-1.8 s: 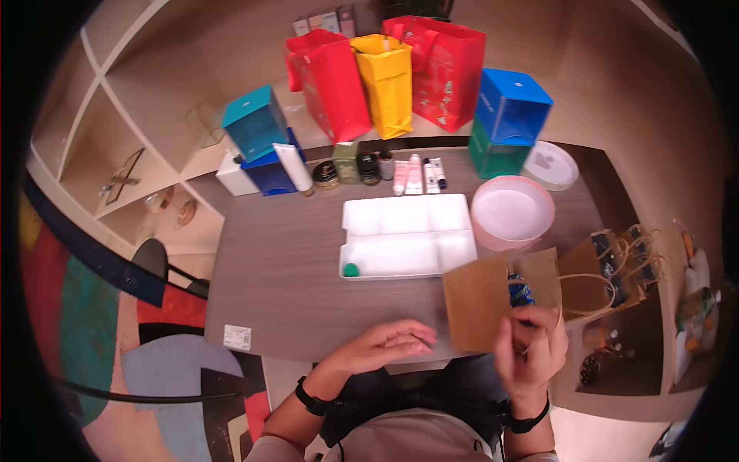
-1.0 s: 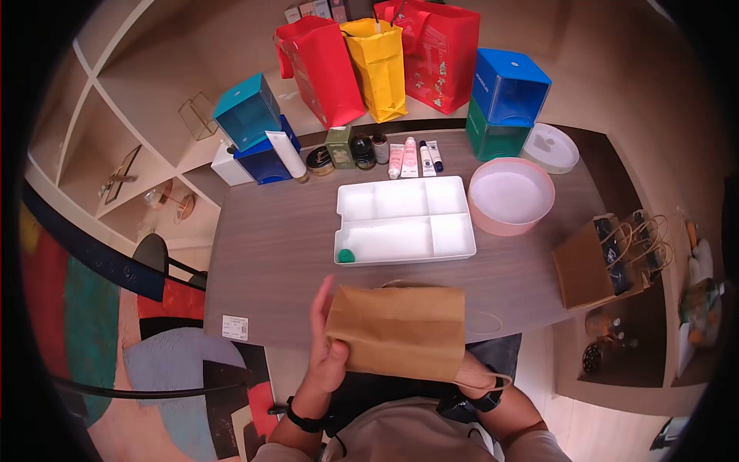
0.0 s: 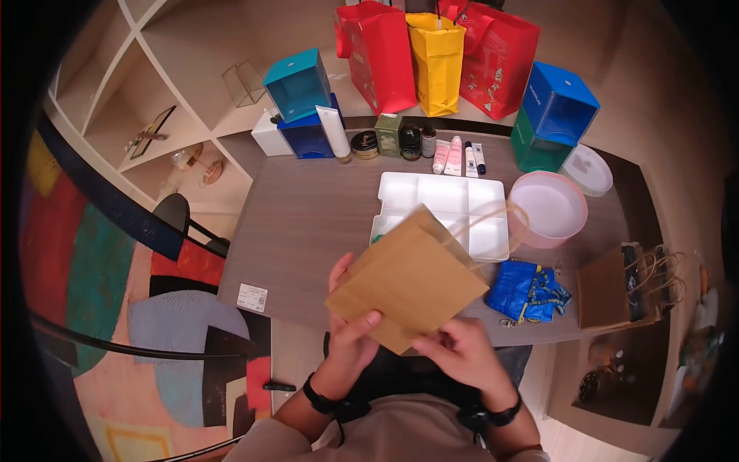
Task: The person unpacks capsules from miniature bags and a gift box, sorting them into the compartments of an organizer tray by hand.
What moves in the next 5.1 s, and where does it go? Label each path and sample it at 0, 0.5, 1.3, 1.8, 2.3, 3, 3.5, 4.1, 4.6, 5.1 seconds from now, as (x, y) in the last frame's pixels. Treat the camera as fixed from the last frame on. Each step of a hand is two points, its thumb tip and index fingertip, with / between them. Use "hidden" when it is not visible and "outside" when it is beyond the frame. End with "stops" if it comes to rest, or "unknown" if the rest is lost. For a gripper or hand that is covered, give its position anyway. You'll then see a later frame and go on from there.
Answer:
brown paper bag: (408, 281) (382, 341) (424, 301) stops
miniature blue zip bag: (515, 290) (515, 290) (527, 282) (479, 286) (361, 298) (379, 302) (387, 308) (370, 310) (344, 292) (373, 303)
left hand: (378, 313)/(352, 255) (342, 346)/(347, 334) (403, 338)/(413, 325) (420, 324)/(416, 274) (351, 297)/(354, 269) (389, 316)/(375, 287) (392, 320)/(389, 299) (374, 318)/(363, 301) (311, 301)/(306, 271) (325, 282)/(403, 281)
right hand: (418, 340)/(417, 323) (440, 333)/(440, 320) (528, 302)/(541, 277) (511, 267)/(509, 263) (423, 304)/(421, 273) (419, 317)/(424, 311) (425, 319)/(435, 317) (427, 305)/(442, 312) (424, 302)/(431, 314) (436, 275)/(435, 280)

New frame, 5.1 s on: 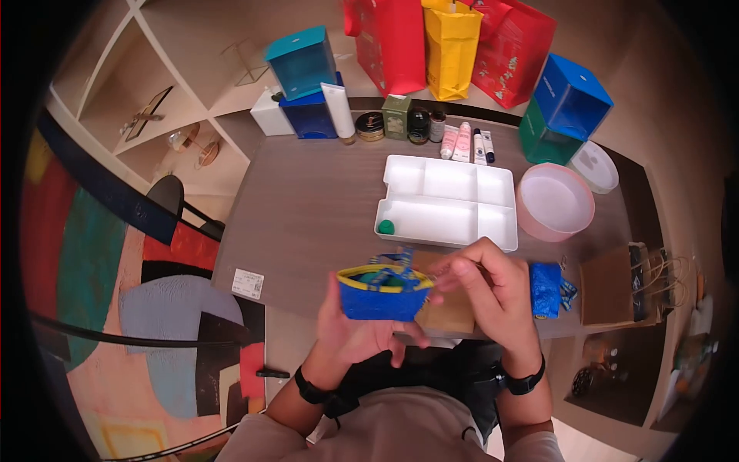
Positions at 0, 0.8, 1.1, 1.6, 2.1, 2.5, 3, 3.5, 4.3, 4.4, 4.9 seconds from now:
miniature blue zip bag: (382, 295) (365, 278) (319, 197) (352, 194) (351, 192) (353, 188) (339, 183) (341, 184) (356, 207) (357, 209) (331, 188)
teal capsule: hidden (383, 285) (422, 213) hidden hidden hidden (386, 213) stops
green capsule: hidden (372, 261) (315, 180) (368, 182) (365, 189) (391, 176) (423, 211) (400, 202) stops
left hand: (329, 269)/(414, 271) (360, 294)/(350, 237) (312, 205)/(304, 174) (332, 188)/(347, 161) (340, 185)/(350, 160) (337, 179)/(344, 158) (317, 176)/(327, 160) (321, 176)/(332, 155) (337, 187)/(356, 164) (340, 190)/(358, 166) (312, 173)/(329, 168)
right hand: (452, 266)/(449, 271) (396, 297)/(390, 276) (423, 216)/(430, 206) (401, 182)/(398, 175) (380, 199)/(376, 184) (386, 188)/(394, 167) (427, 223)/(424, 204) (411, 211)/(412, 192) (370, 231)/(360, 212) (374, 229)/(364, 213) (418, 214)/(422, 206)

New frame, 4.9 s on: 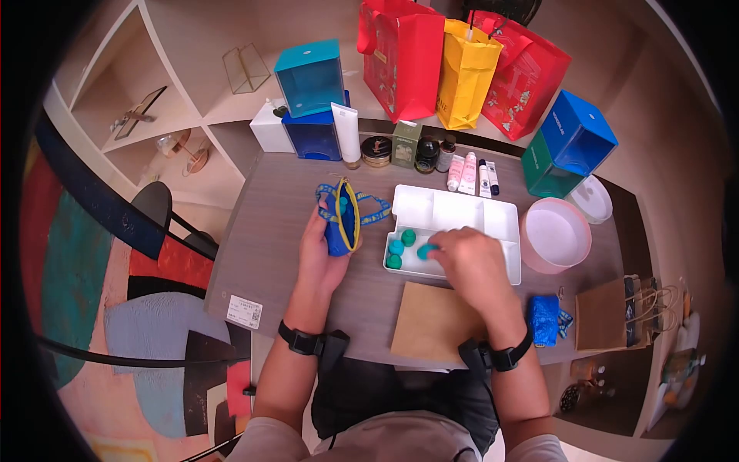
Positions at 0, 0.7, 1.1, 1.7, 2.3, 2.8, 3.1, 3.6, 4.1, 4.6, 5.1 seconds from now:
miniature blue zip bag: (341, 219) (362, 242) (368, 244) (346, 224) (359, 229) (364, 250) (368, 253) (350, 232) (352, 227) (343, 223) (358, 227)
teal capsule: (425, 251) hidden hidden (410, 263) stops
teal capsule: hidden hidden (375, 259) (434, 242) (416, 250) stops
left hand: (321, 202)/(339, 197) (363, 220)/(366, 216) (361, 220)/(365, 216) (328, 201)/(344, 199) (345, 210)/(352, 204) (347, 213)/(368, 210) (364, 218)/(381, 222) (326, 203)/(346, 198) (334, 210)/(343, 195) (336, 214)/(324, 201) (330, 212)/(316, 189)
right hand: (432, 251)/(435, 243) (378, 264)/(374, 236) (378, 270)/(377, 246) (443, 254)/(435, 231) (429, 262)/(430, 247) (371, 280)/(368, 263) (374, 282)/(375, 272) (439, 246)/(442, 239) (433, 262)/(434, 246) (482, 305)/(497, 272) (547, 326)/(569, 302)

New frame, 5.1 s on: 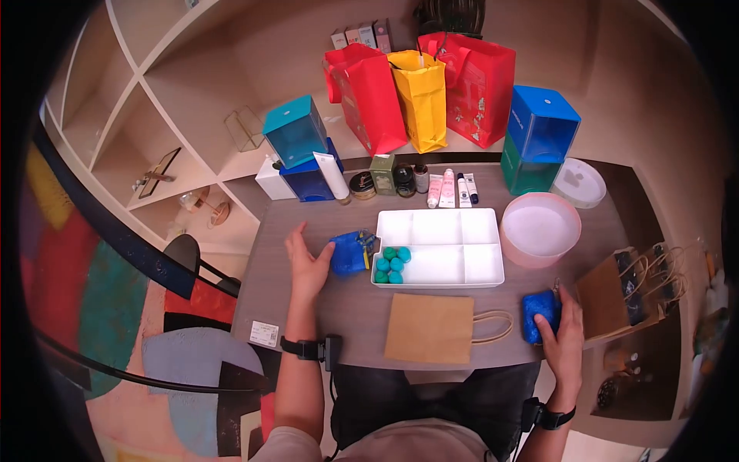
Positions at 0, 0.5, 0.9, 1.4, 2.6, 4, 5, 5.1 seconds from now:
miniature blue zip bag: (350, 253) (347, 238) stops
miniature blue zip bag: (539, 315) (554, 313) (421, 321) (417, 352) (390, 336) (379, 285) (353, 224) (351, 224)
teal capsule: hidden hidden hidden hidden hidden (382, 270) (398, 221) (406, 254)
left hand: (324, 243)/(310, 226) (342, 273)/(350, 257) (405, 324)/(405, 301) (404, 355)/(402, 316) (366, 322)/(382, 308) (368, 303)/(367, 252) (337, 223)/(337, 211) (330, 223)/(335, 208)
right hand: (538, 318)/(560, 290) (551, 314)/(574, 287) (432, 360)/(434, 322) (433, 341)/(428, 318) (430, 354)/(426, 345) (410, 306)/(392, 284) (403, 233)/(406, 215) (416, 256)/(420, 241)

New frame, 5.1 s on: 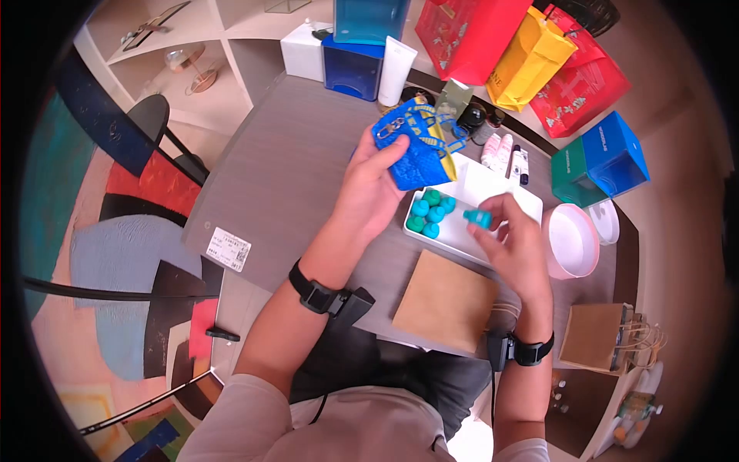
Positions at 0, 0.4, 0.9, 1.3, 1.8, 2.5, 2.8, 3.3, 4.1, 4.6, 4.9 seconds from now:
miniature blue zip bag: (415, 146) (419, 151) (426, 159) (468, 209) (461, 189) (434, 161) (459, 192) (460, 180) (462, 183) (440, 160) (461, 192)
teal capsule: (478, 217) (486, 218) (446, 236) stops
green capsule: hidden hidden hidden hidden (499, 207) (453, 221) hidden hidden hidden (455, 223) (455, 223)
left hand: (400, 134)/(405, 117) (405, 137)/(415, 119) (417, 145)/(425, 126) (462, 197)/(474, 171) (453, 174)/(459, 152) (421, 147)/(428, 132) (454, 183)/(459, 153) (451, 185)/(459, 158) (453, 185)/(460, 160) (427, 154)/(435, 139) (440, 165)/(461, 159)
right hand: (480, 221)/(492, 207) (486, 231)/(480, 210) (455, 244)/(460, 231) (496, 230)/(496, 206) (491, 227)/(500, 194) (469, 231)/(464, 214) (491, 216)/(492, 197) (514, 211)/(516, 181) (491, 204)/(498, 193) (477, 222)/(480, 214) (498, 212)/(498, 195)

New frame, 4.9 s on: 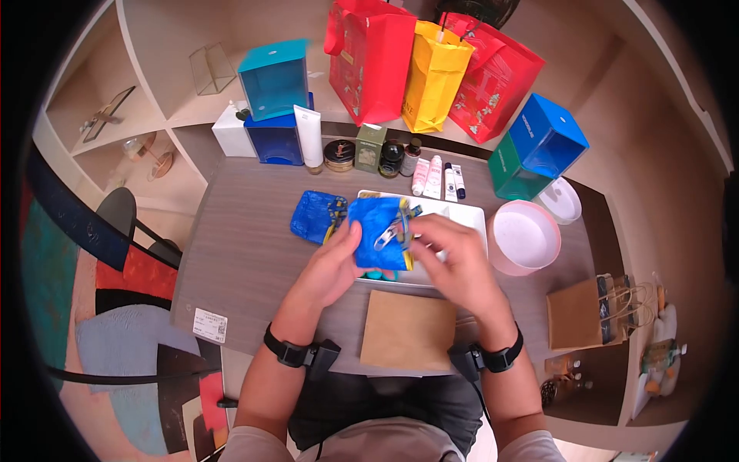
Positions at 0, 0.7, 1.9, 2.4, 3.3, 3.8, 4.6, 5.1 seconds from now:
brown paper bag: (577, 313) (577, 313) (577, 313) (577, 313) (577, 313) (577, 313) (571, 321) (429, 261)
miniature blue zip bag: (380, 233) (369, 231) (399, 228) (377, 210) (322, 216) (320, 225) stops
teal capsule: hidden (396, 241) hidden (409, 275) (409, 275) (409, 275) (409, 275) hidden
teal capsule: hidden hidden hidden (430, 219) (406, 260) (406, 260) (406, 260) hidden
left hand: (353, 216)/(376, 202) (344, 211)/(371, 202) (385, 258)/(371, 197) (367, 230)/(341, 175) (315, 227)/(314, 207) (312, 205)/(318, 199) (346, 234)/(359, 227) (377, 291)/(392, 226)
right hand: (416, 242)/(411, 227) (399, 250)/(402, 210) (419, 258)/(422, 245) (449, 227)/(448, 212) (461, 300)/(461, 284) (584, 335)/(608, 321) (573, 329)/(603, 311) (455, 298)/(506, 254)

